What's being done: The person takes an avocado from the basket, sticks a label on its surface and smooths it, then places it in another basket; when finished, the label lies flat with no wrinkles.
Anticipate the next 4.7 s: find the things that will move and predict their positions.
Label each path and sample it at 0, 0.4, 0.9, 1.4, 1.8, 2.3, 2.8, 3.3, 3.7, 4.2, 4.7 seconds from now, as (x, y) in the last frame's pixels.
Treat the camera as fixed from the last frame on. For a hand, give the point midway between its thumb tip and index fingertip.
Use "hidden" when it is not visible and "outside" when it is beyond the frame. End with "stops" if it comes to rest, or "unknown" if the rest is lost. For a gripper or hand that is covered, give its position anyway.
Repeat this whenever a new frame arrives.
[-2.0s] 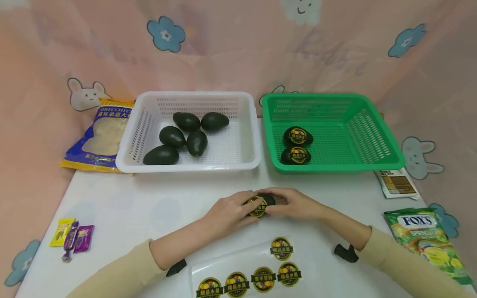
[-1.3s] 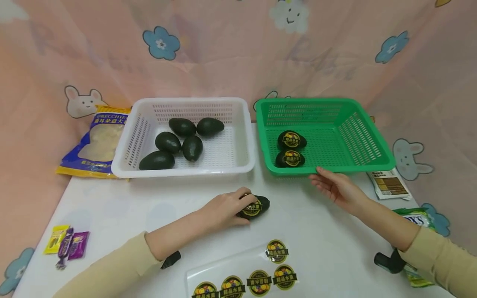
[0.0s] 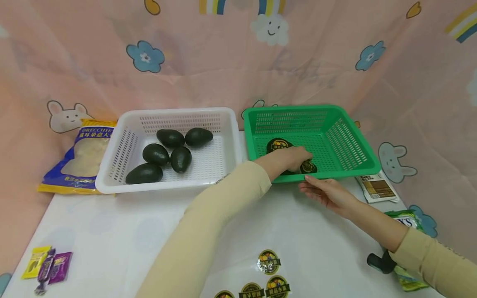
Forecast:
dark green avocado: (198, 137) (198, 137) (198, 137) (198, 137) (198, 137) (197, 137) (205, 158) (202, 155) (210, 162) (234, 217) (240, 225)
left hand: (309, 166) (303, 163) (242, 199) (233, 247) (186, 185) (182, 184) (182, 184) (183, 184) (184, 187) (206, 208) (231, 262)
right hand: (307, 181) (306, 181) (299, 183) (238, 181) (191, 142) (191, 130) (196, 160) (193, 158) (202, 168) (228, 221) (234, 228)

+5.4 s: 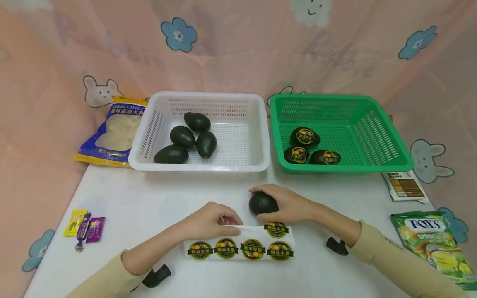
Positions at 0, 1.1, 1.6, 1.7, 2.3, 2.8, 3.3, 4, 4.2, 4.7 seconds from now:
dark green avocado: (263, 204) (263, 196) (263, 196) (263, 196) (262, 195) (264, 196) (264, 195) (265, 196) (266, 199) (309, 138)
clear sticker backing sheet: (239, 243) (226, 223) (227, 233) (227, 243) (228, 249) stops
round black and gold label: (276, 228) (262, 211) (265, 203) (268, 198) (267, 198) (266, 198) (264, 195) (263, 197) (264, 200) (306, 137)
round black and gold label: (279, 251) (263, 230) (266, 239) (268, 248) (267, 254) stops
left hand: (242, 233) (229, 217) (230, 226) (233, 227) (261, 194) (262, 192) (265, 193) (266, 198) (268, 202) (310, 142)
right hand: (255, 205) (264, 204) (276, 200) (278, 196) (272, 193) (275, 193) (267, 193) (298, 173) (312, 172) (313, 174)

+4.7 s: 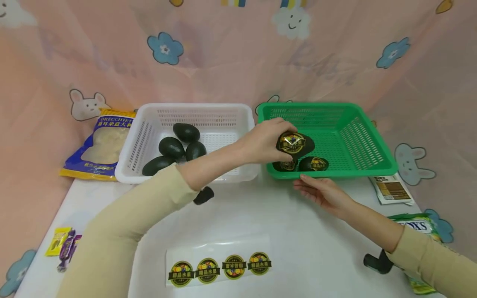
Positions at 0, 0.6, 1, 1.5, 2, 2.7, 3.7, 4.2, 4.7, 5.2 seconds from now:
dark green avocado: (295, 145) (296, 139) (293, 137) (290, 134) stops
dark green avocado: (195, 151) (195, 151) (195, 151) (195, 151) (195, 151) (195, 151) (199, 155) (217, 163) (246, 209) (248, 211)
round black and gold label: (292, 143) (292, 143) (294, 132) (288, 127) stops
left hand: (296, 148) (295, 143) (293, 138) (266, 176) (211, 179) (202, 179) (204, 179) (203, 178) (204, 178) (235, 248)
right hand: (301, 180) (302, 180) (301, 180) (282, 193) (245, 160) (195, 143) (192, 158) (214, 165) (241, 211) (244, 212)

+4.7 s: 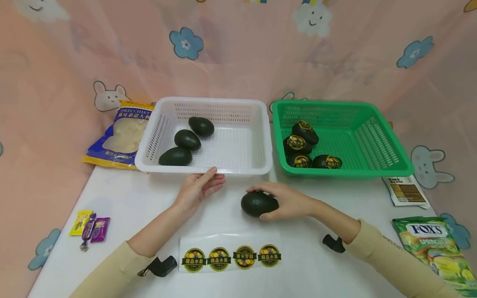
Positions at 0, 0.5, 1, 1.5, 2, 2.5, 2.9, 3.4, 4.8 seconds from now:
clear sticker backing sheet: (230, 252) (230, 252) (222, 242) (226, 239) (222, 255) stops
round black and gold label: (269, 255) (269, 255) (265, 223) (266, 224) (264, 207) (260, 206) (260, 206) (262, 209) (258, 206)
left hand: (219, 172) (247, 241) (239, 230) (246, 232) (245, 209) (255, 205) (257, 203) (258, 205) (260, 207)
right hand: (254, 205) (257, 206) (267, 212) (271, 218) (272, 204) (268, 205) (268, 206) (269, 201) (260, 203)

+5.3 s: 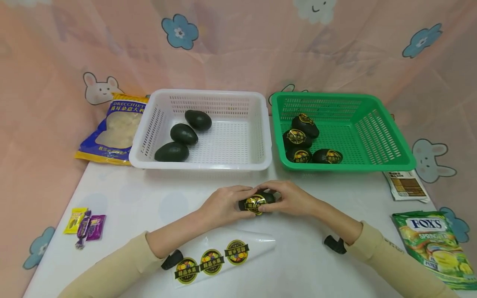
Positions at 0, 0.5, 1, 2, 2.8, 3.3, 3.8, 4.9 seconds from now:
left hand: (257, 204) (257, 203) (255, 205) (251, 202) (249, 199) (248, 202) (247, 205) (258, 205)

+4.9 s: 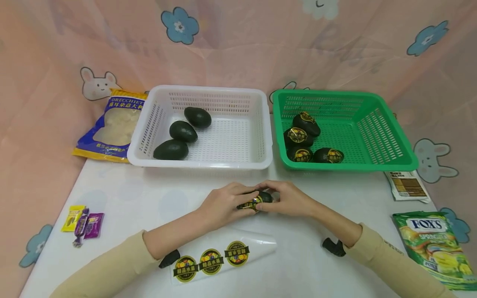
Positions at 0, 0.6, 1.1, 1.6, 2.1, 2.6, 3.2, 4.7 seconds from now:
dark green avocado: (256, 200) (257, 200) (254, 200) (300, 180) (334, 130) (327, 137) stops
round black and gold label: (253, 202) (255, 201) (254, 200) (298, 179) (337, 130) (332, 135) (329, 139) (329, 139)
left hand: (258, 204) (257, 205) (256, 203) (304, 182) (338, 133) (330, 137) (279, 166) (221, 169)
right hand: (256, 199) (259, 198) (317, 180) (336, 173) (334, 174) (334, 174) (335, 174) (201, 108)

